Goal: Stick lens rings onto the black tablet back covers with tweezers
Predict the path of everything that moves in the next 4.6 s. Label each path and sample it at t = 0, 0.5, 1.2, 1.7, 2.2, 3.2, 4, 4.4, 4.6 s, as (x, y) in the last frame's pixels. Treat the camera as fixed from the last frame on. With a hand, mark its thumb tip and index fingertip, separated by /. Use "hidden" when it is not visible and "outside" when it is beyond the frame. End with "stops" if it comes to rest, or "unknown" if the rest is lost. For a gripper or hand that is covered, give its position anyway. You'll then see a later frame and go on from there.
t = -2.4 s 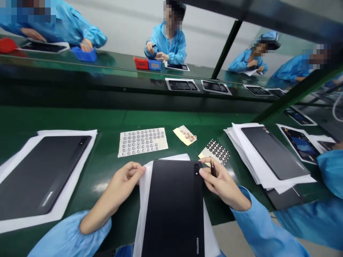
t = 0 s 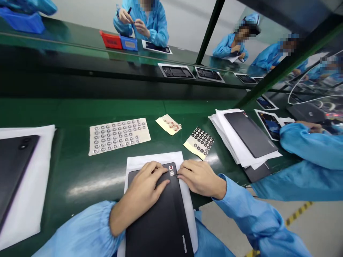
black tweezers: (178, 175) (177, 174) (175, 166) (177, 168) (198, 163) (203, 164) (177, 187) (175, 190) (174, 183)
left hand: (165, 178)/(168, 171) (167, 176)/(171, 169) (167, 167)/(170, 167) (169, 170)/(173, 167) (155, 139)/(155, 139) (199, 147)/(196, 151) (168, 140)/(166, 139) (124, 145)/(127, 138) (124, 142)/(128, 134)
right hand: (180, 177)/(179, 175) (180, 175)/(180, 173) (179, 167)/(178, 165) (182, 174)/(179, 168) (199, 160)/(197, 157) (205, 161)/(201, 158) (179, 178)/(177, 174) (176, 181)/(171, 175) (169, 175)/(166, 177)

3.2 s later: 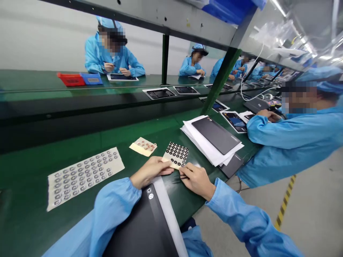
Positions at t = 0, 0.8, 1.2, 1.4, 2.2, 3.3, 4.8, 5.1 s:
black tweezers: (181, 176) (157, 211) (155, 215) (152, 208) (112, 166) (154, 207) (157, 182) (161, 183)
black tablet cover with white liner: (140, 227) (140, 227) (140, 227) (140, 227) (140, 227) (140, 227) (132, 249) (134, 246)
left hand: (173, 161)/(172, 165) (139, 165)/(139, 163) (89, 185)/(93, 177) (90, 182)/(96, 171) (95, 182)/(102, 171) (117, 196)/(120, 185) (116, 199)/(117, 196) (115, 247)/(122, 228)
right hand: (183, 172)/(179, 170) (158, 200)/(156, 196) (155, 205)/(150, 200) (145, 202)/(143, 204) (114, 168)/(113, 168) (159, 195)/(149, 194) (141, 195)/(152, 197) (146, 200)/(150, 193)

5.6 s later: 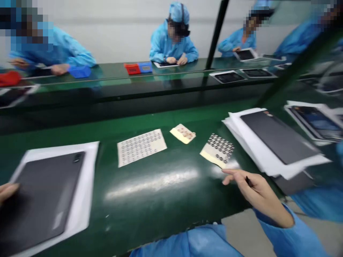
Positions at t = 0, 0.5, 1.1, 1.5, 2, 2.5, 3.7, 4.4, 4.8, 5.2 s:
black tweezers: (247, 180) (281, 176) (287, 171) (292, 162) (278, 189) (197, 179) (195, 172) (214, 169) (217, 166) (220, 159)
black tablet cover with white liner: (278, 136) (278, 136) (278, 136) (276, 128) (202, 199) (180, 210) stops
yellow sheet of black rings: (218, 151) (218, 151) (218, 151) (218, 151) (218, 151) (218, 151) (218, 151) (218, 151) (218, 151) (212, 145)
right hand: (232, 174)/(224, 178) (280, 174)/(276, 165) (293, 171)/(283, 163) (291, 155)/(283, 150) (258, 190)/(258, 184) (202, 183)/(200, 179) (203, 175)/(197, 171) (222, 168)/(218, 165) (220, 166)/(219, 165) (214, 159)/(212, 155)

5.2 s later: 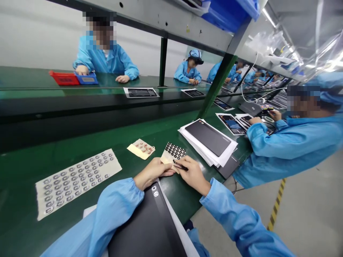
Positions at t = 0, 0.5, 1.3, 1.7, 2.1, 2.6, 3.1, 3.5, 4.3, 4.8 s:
black tweezers: (181, 166) (173, 182) (154, 206) (102, 174) (101, 173) (157, 198) (158, 201) (157, 208) (162, 187) (174, 174)
black tablet cover with white liner: (145, 225) (145, 225) (145, 225) (145, 225) (145, 225) (145, 225) (145, 225) (145, 225) (145, 225) (140, 243)
left hand: (177, 164)/(176, 165) (165, 162)/(162, 163) (116, 192)/(120, 188) (93, 183)/(96, 172) (94, 183)/(97, 175) (134, 204)/(136, 193) (135, 206)/(136, 193) (135, 205)/(135, 193) (85, 229)/(92, 216) (79, 208)/(91, 208)
right hand: (176, 168)/(173, 165) (169, 179)/(167, 179) (151, 196)/(151, 197) (101, 179)/(108, 174) (101, 179)/(107, 175) (164, 189)/(156, 190) (164, 192)/(155, 190) (155, 198)/(152, 188) (153, 195)/(153, 184) (160, 183)/(163, 179)

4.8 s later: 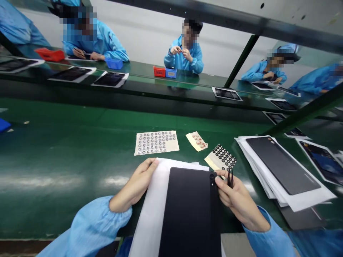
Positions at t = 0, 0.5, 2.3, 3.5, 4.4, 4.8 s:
black tweezers: (230, 178) (221, 165) (208, 191) (206, 183) (205, 183) (219, 180)
black tablet cover with white liner: (191, 213) (174, 205) (101, 159) stops
left hand: (161, 160)/(162, 165) (170, 169)/(168, 164) (159, 172)/(162, 163) (201, 180)/(201, 183) (201, 181)/(202, 183) (198, 143)/(196, 144)
right hand: (215, 178)/(214, 176) (212, 161)/(209, 165) (212, 193)/(210, 188) (210, 186)/(207, 183) (211, 193)/(207, 184) (224, 180)/(221, 176)

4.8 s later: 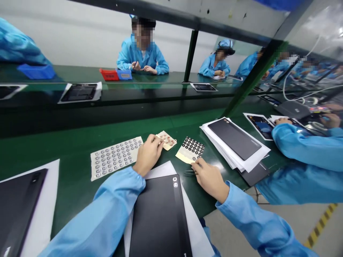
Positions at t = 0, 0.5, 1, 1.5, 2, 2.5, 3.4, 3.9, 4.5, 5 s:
black tweezers: (192, 171) (193, 171) (200, 162) (188, 180) (177, 205) (135, 158) (177, 189) (180, 191) (182, 192) (202, 231)
left hand: (163, 143)/(163, 144) (164, 141)/(165, 143) (197, 161)/(197, 160) (189, 160)/(185, 167) (129, 159)/(129, 155) (131, 165)/(134, 158) (148, 180)/(149, 176) (150, 183)/(149, 178) (149, 184)/(148, 178) (147, 180)/(142, 184)
right hand: (196, 169)/(194, 167) (197, 169)/(196, 168) (194, 162)/(192, 160) (187, 178)/(185, 178) (178, 195)/(175, 186) (137, 162)/(137, 160) (183, 183)/(177, 180) (183, 186)/(175, 181) (178, 184)/(175, 179) (194, 237)/(199, 248)

